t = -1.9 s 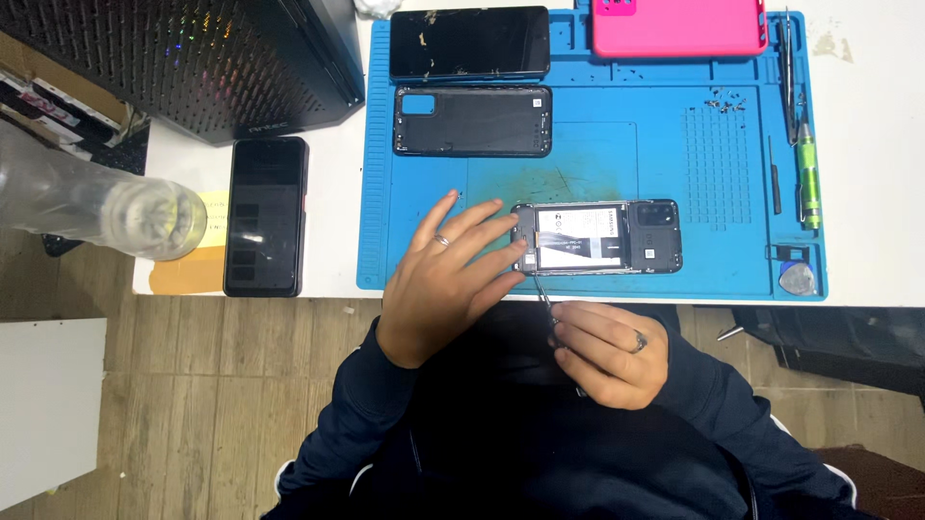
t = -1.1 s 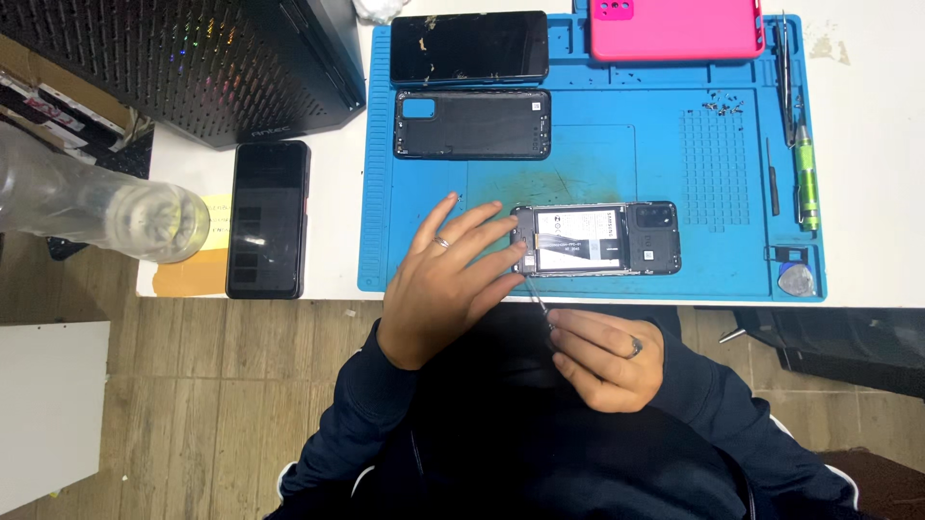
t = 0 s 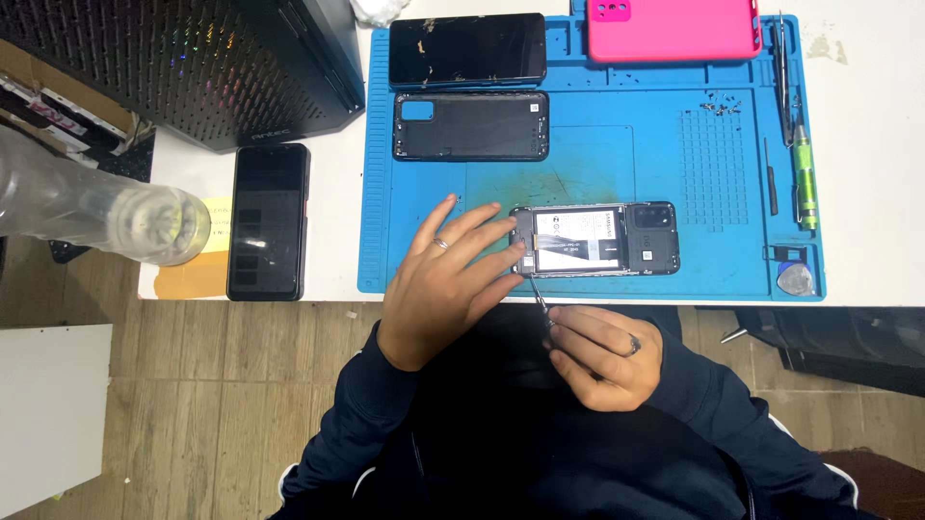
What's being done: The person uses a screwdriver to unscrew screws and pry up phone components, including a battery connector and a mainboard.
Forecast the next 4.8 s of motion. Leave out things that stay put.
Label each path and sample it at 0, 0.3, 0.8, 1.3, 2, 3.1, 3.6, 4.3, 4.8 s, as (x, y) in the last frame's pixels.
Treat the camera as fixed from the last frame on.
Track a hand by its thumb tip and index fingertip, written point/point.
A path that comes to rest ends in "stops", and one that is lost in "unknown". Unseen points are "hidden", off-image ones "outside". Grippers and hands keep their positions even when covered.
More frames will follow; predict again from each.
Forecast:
dark gray precision screwdriver: (555, 339) (558, 340) (616, 230) (603, 216) (621, 210) (630, 208) (631, 200) (614, 200) (576, 190)
left hand: (520, 277)/(525, 251) (521, 277)/(524, 251) (516, 255)/(513, 215) (491, 222)/(491, 207) (513, 253)/(513, 240) (450, 186)/(457, 188) (453, 187)/(460, 186) (533, 286)/(535, 183) (535, 289)/(531, 183)
right hand: (565, 357)/(546, 359) (566, 366)/(550, 361) (581, 236)/(631, 208) (575, 223)/(620, 189) (606, 214)/(654, 185) (612, 217)/(666, 151) (637, 207)/(699, 126) (604, 208)/(671, 141) (563, 202)/(599, 140)

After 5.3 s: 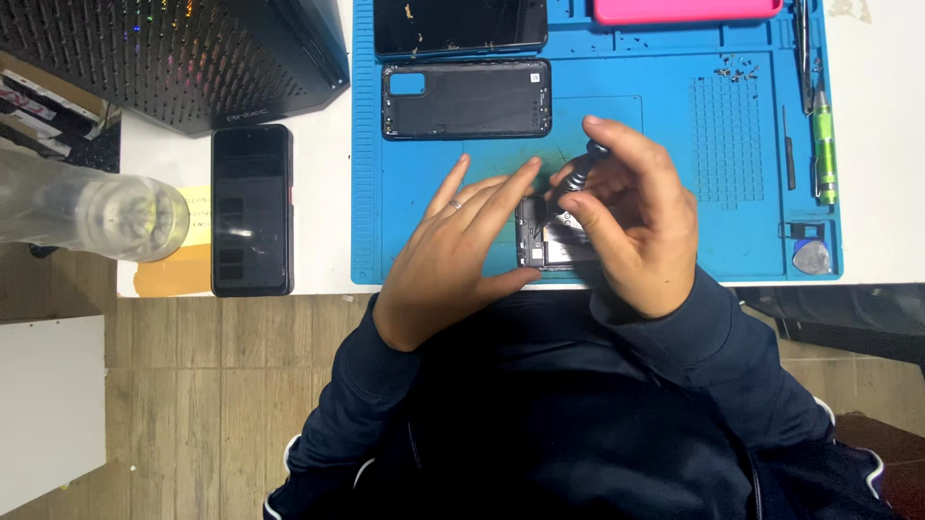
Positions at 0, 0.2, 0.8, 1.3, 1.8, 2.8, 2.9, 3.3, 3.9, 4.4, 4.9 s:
dark gray precision screwdriver: (574, 181) (570, 185) (551, 205) (556, 203) (560, 196) (556, 202) (557, 196) (557, 194) (562, 191) (556, 195) (560, 200)
left hand: (539, 276)/(536, 165) (538, 276)/(534, 164) (539, 271)/(528, 156) (542, 274)/(530, 155) (541, 276)/(524, 153) (539, 276)/(526, 152) (540, 273)/(527, 151) (541, 272)/(526, 154) (546, 270)/(532, 215) (543, 273)/(541, 209) (547, 273)/(535, 215)
right hand: (562, 193)/(593, 127) (568, 201)/(584, 134) (560, 209)/(545, 164) (548, 227)/(550, 159) (544, 217)/(557, 150) (538, 235)/(547, 162) (545, 215)/(550, 152) (553, 211)/(556, 148) (542, 216)/(560, 141) (564, 209)/(559, 150) (537, 228)/(552, 153)

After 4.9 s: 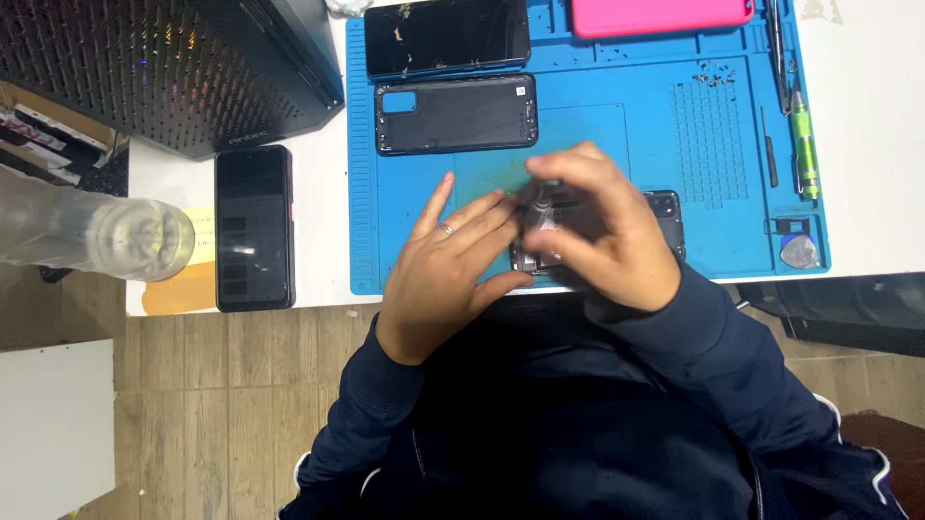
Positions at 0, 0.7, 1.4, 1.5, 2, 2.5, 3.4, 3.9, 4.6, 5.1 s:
dark gray precision screwdriver: (543, 208) (539, 207) (537, 217) (541, 208) (539, 215) (537, 218) (547, 205) (547, 201) (547, 206) (543, 186)
right hand: (524, 235)/(532, 164) (521, 229)/(533, 162) (534, 247)/(532, 181) (531, 229)/(540, 170) (549, 221)/(536, 176) (540, 243)/(532, 186) (541, 223)/(546, 166) (549, 220)/(549, 158) (550, 217)/(555, 166) (539, 202)/(540, 138)

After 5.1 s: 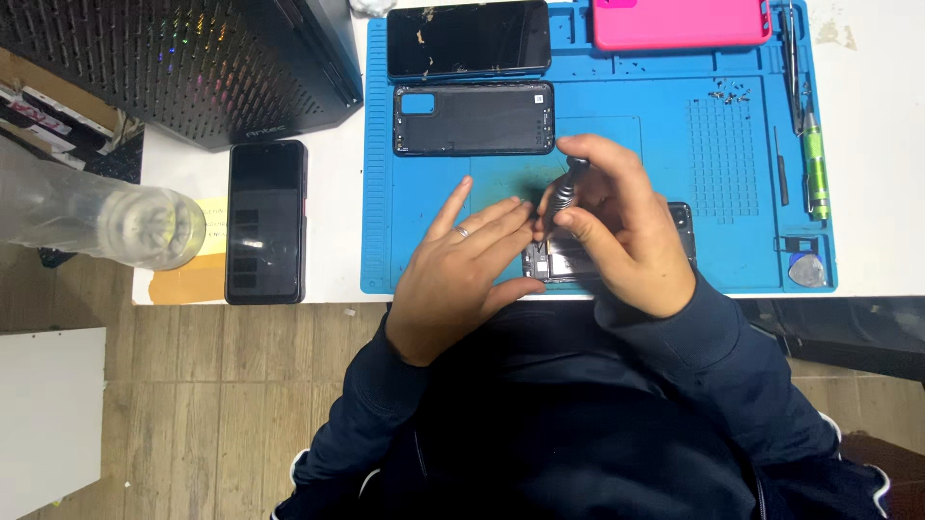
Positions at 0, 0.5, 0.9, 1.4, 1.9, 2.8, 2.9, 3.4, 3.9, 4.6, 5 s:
dark gray precision screwdriver: (564, 194) (572, 205) (566, 210) (555, 221) (557, 221) (562, 210) (560, 213) (563, 215) (559, 220) stops
right hand: (559, 209)/(564, 146) (566, 219)/(583, 157) (564, 223)/(571, 165) (563, 232)/(558, 184) (555, 242)/(554, 187) (564, 222)/(562, 169) (564, 230)/(558, 174) (556, 231)/(564, 180) (569, 231)/(557, 186) (570, 230)/(557, 185) (558, 240)/(558, 187)

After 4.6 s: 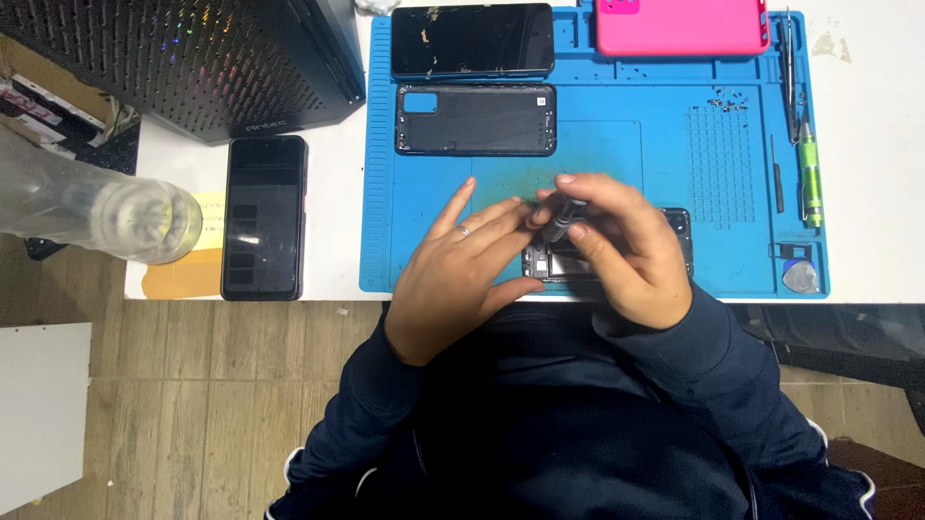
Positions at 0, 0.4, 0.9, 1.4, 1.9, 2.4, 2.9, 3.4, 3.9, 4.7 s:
right hand: (574, 231)/(562, 185) (562, 240)/(564, 188) (560, 224)/(567, 168) (578, 225)/(567, 174) (575, 224)/(573, 166) (565, 232)/(568, 179) (572, 229)/(567, 184) (573, 233)/(567, 190) (554, 247)/(560, 190) (539, 255)/(552, 197)

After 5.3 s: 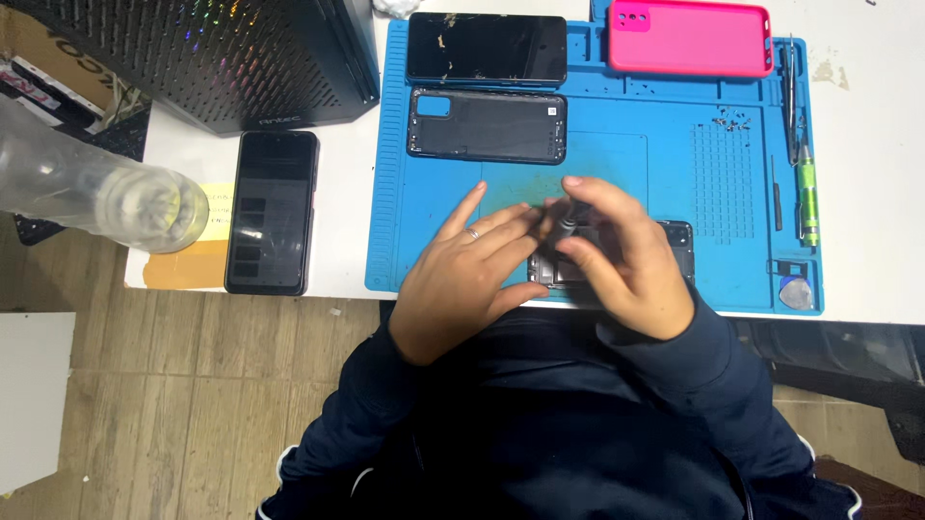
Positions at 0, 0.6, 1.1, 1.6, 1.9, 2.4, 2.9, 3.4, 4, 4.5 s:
dark gray precision screwdriver: (567, 225) (586, 215) (584, 216) (606, 206) (635, 191) (639, 191) (611, 303) (590, 350) (578, 354) (557, 343)
left hand: (548, 293)/(544, 236) (549, 290)/(540, 238) (549, 291)/(538, 250) (550, 293)/(535, 246) (549, 291)/(548, 227) (549, 291)/(550, 211) (542, 285)/(557, 216) (541, 282)/(552, 233) (541, 280)/(552, 228) (543, 280)/(553, 218)
right hand: (567, 242)/(571, 185) (576, 234)/(602, 172) (572, 239)/(594, 178) (589, 226)/(633, 160) (613, 205)/(682, 138) (614, 206)/(689, 141) (615, 305)/(669, 288) (600, 354)/(603, 356) (581, 358)/(578, 347) (555, 358)/(560, 363)

